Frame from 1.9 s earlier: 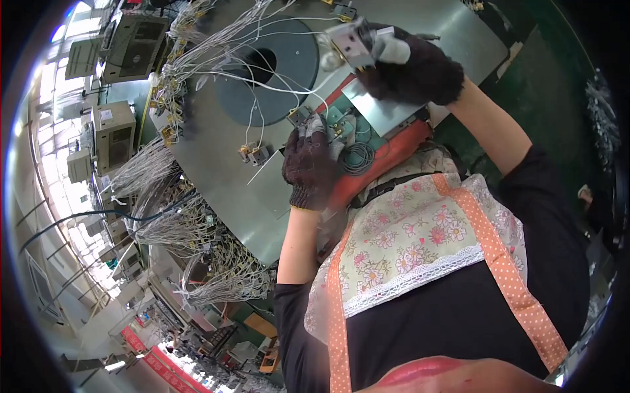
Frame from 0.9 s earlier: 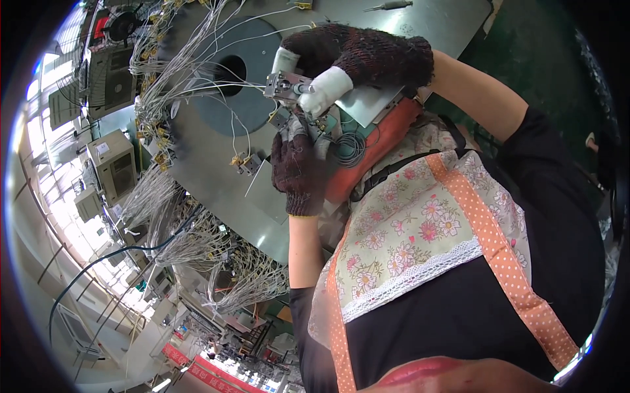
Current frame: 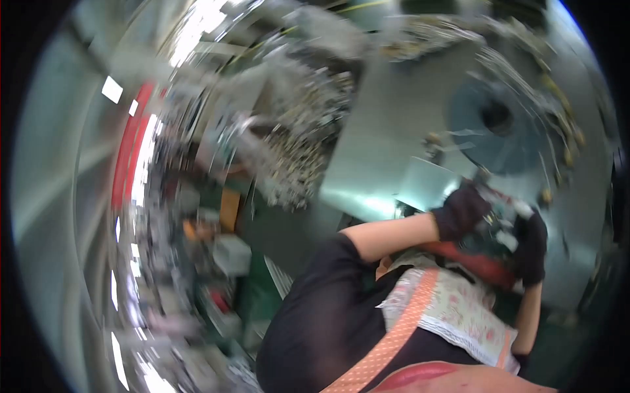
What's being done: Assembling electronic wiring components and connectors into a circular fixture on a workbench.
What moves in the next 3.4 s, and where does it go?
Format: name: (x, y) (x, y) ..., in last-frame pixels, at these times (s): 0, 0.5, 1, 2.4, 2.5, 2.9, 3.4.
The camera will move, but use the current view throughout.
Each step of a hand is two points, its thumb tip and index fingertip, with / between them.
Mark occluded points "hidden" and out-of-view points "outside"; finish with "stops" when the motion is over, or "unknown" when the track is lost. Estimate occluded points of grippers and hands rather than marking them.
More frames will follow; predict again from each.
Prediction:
metal thermostat with capillary tube: (479, 180) (486, 181) (488, 183) (472, 152) (473, 156) (461, 169) (461, 169)
metal thermostat with capillary tube: (504, 211) (522, 214) (513, 223) (488, 211) (488, 210) (486, 206) (485, 196)
metal thermostat with capillary tube: hidden hidden hidden (539, 208) (539, 208) (539, 208) (549, 188)
left hand: (478, 216)/(482, 213) (491, 197)/(486, 207) (499, 215)/(498, 208) (473, 164)/(475, 150) (473, 168)/(476, 154) (481, 219)/(490, 206) (481, 223)/(491, 200)
right hand: (505, 235)/(514, 212) (518, 234)/(526, 206) (514, 240)/(525, 214) (490, 226)/(488, 212) (488, 226)/(487, 212) (479, 224)/(496, 188) (527, 203)/(534, 181)

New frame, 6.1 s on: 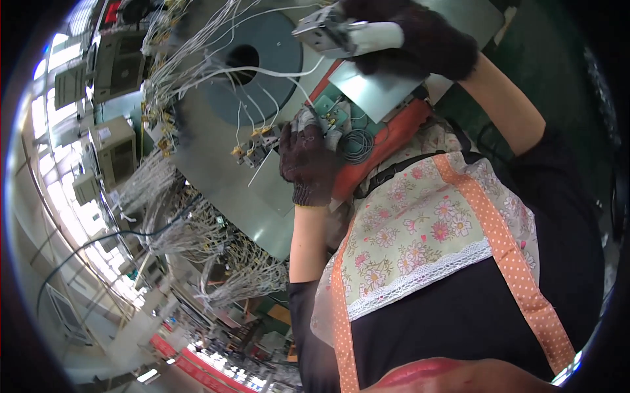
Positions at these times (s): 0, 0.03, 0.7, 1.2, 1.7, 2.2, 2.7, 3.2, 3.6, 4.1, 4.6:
metal thermostat with capillary tube: (305, 118) (306, 118) (299, 117) (315, 105) (311, 105) (313, 93) (254, 124) (275, 132) stops
metal thermostat with capillary tube: (325, 31) (324, 27) (307, 104) (339, 87) (328, 101) (326, 31) (324, 115) (318, 119) (307, 118) (312, 118) (309, 114)
left hand: (338, 130)/(312, 110) (338, 130)/(312, 110) (334, 129)/(326, 120) (337, 109)/(329, 107) (338, 108)/(331, 106) (340, 109)/(318, 94) (267, 125)/(257, 119) (314, 129)/(305, 117) (333, 129)/(322, 113) (331, 129)/(321, 114) (344, 120)/(314, 108)
right hand: (343, 44)/(317, 27) (347, 50)/(318, 36) (336, 102)/(303, 78) (357, 96)/(328, 78) (348, 114)/(317, 95) (355, 59)/(313, 40) (343, 116)/(324, 116) (338, 123)/(305, 108) (331, 112)/(301, 97) (359, 17)/(341, 10) (365, 36)/(344, 34)

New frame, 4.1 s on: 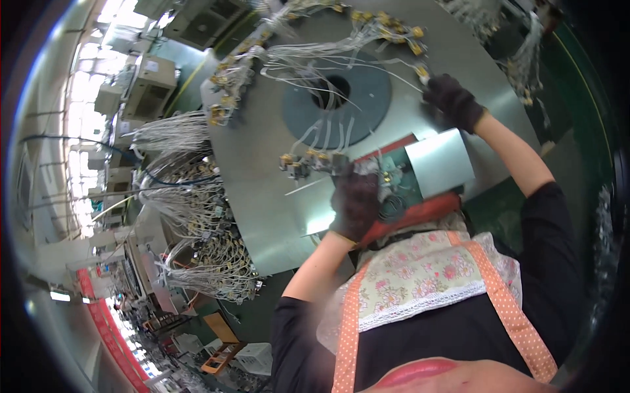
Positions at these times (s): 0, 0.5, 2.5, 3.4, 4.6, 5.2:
metal thermostat with capillary tube: (366, 167) (368, 163) (366, 165) (358, 164) (371, 165) (309, 147)
metal thermostat with capillary tube: (425, 78) (427, 80) (452, 122) (430, 101) (401, 159) (374, 174)
left hand: (376, 184)/(374, 168) (392, 182)/(375, 160) (381, 185)/(370, 158) (375, 181)/(367, 171) (391, 187)/(384, 165) (322, 155)/(315, 150)
right hand: (440, 106)/(430, 93) (437, 124)/(423, 114) (453, 139)/(460, 124) (437, 124)/(420, 106) (427, 183)/(403, 144) (398, 177)/(380, 170)

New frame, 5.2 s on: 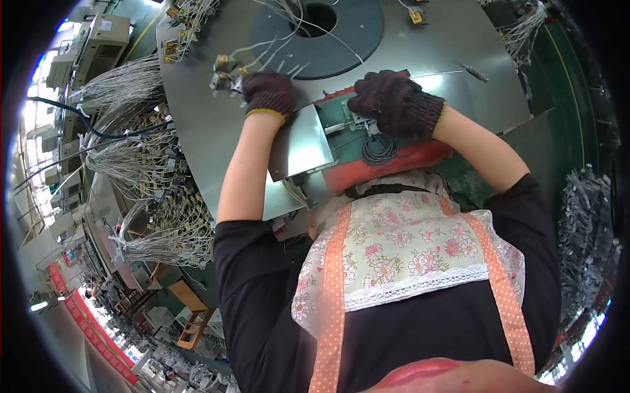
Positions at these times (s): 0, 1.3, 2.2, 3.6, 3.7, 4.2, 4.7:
metal thermostat with capillary tube: (276, 83) (283, 105) (283, 105) (283, 105) (283, 105) (283, 105) hidden
metal thermostat with capillary tube: (362, 106) (356, 98) (355, 99) (351, 96) (356, 94) (358, 103) (336, 104)
metal thermostat with capillary tube: (416, 16) (424, 41) (486, 48) (490, 64) (492, 57) (512, 69) (391, 116)
left hand: (290, 92)/(281, 87) (368, 120)/(362, 105) (371, 123)/(359, 95) (367, 123)/(354, 94) (368, 122)/(356, 92) (366, 127)/(356, 96) (371, 127)/(364, 112)
right hand: (383, 115)/(363, 106) (429, 56)/(416, 38) (501, 56)/(479, 41) (496, 86)/(480, 74) (492, 78)/(480, 53) (490, 87)/(447, 49) (392, 140)/(378, 104)

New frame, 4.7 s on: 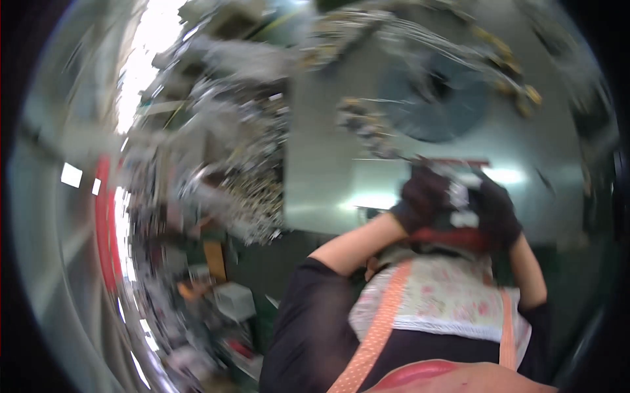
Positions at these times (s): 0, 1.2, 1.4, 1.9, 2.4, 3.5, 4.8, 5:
metal thermostat with capillary tube: (425, 167) (423, 140) (388, 146) (388, 146) hidden hidden hidden hidden
metal thermostat with capillary tube: (459, 195) (469, 183) (451, 179) (475, 185) (455, 176) (437, 163) (448, 164) (449, 161)
metal thermostat with capillary tube: hidden hidden hidden hidden hidden (529, 121) (549, 178) (540, 168)
left hand: (446, 198)/(445, 182) (436, 147)/(436, 136) (390, 123)/(391, 115) (446, 175)/(441, 147) (397, 136)/(390, 120) (442, 193)/(442, 162) (453, 181)/(453, 171) (453, 178)/(451, 168)
right hand: (455, 214)/(457, 181) (476, 200)/(470, 174) (464, 191)/(453, 178) (473, 211)/(466, 174) (465, 187)/(453, 173) (527, 117)/(530, 100) (560, 195)/(555, 196) (552, 188)/(548, 203)

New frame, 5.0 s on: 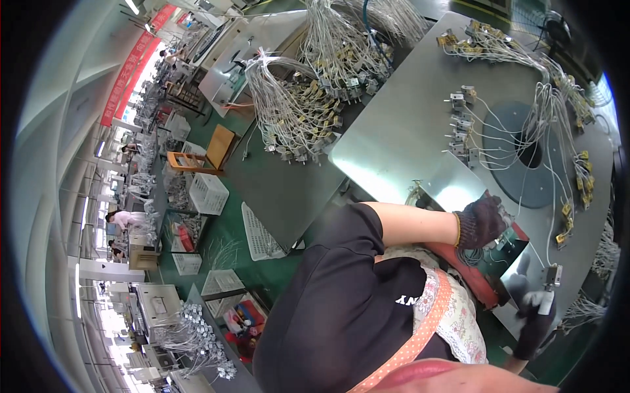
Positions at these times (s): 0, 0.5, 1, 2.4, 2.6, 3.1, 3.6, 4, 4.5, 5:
metal thermostat with capillary tube: (502, 213) (501, 211) (492, 203) (500, 212) (503, 211) (491, 208) (498, 188) (493, 147) (471, 160) (471, 160)
metal thermostat with capillary tube: (553, 276) (553, 276) (571, 269) (513, 234) (515, 233) (518, 234) (508, 235) (499, 225) (496, 213) (495, 211)
left hand: (495, 228)/(499, 219) (496, 228)/(498, 217) (479, 223)/(488, 205) (492, 231)/(498, 221) (492, 231)/(499, 219) (484, 244)/(499, 220) (497, 207)/(500, 195) (487, 167)/(493, 153) (483, 234)/(493, 225) (487, 227)/(497, 215)
right hand: (550, 297)/(540, 305) (556, 295)/(545, 306) (551, 287)/(557, 261) (502, 251)/(521, 230) (504, 248)/(525, 228) (506, 247)/(524, 229) (502, 252)/(512, 229) (494, 236)/(497, 223) (475, 239)/(507, 206) (543, 244)/(556, 229)

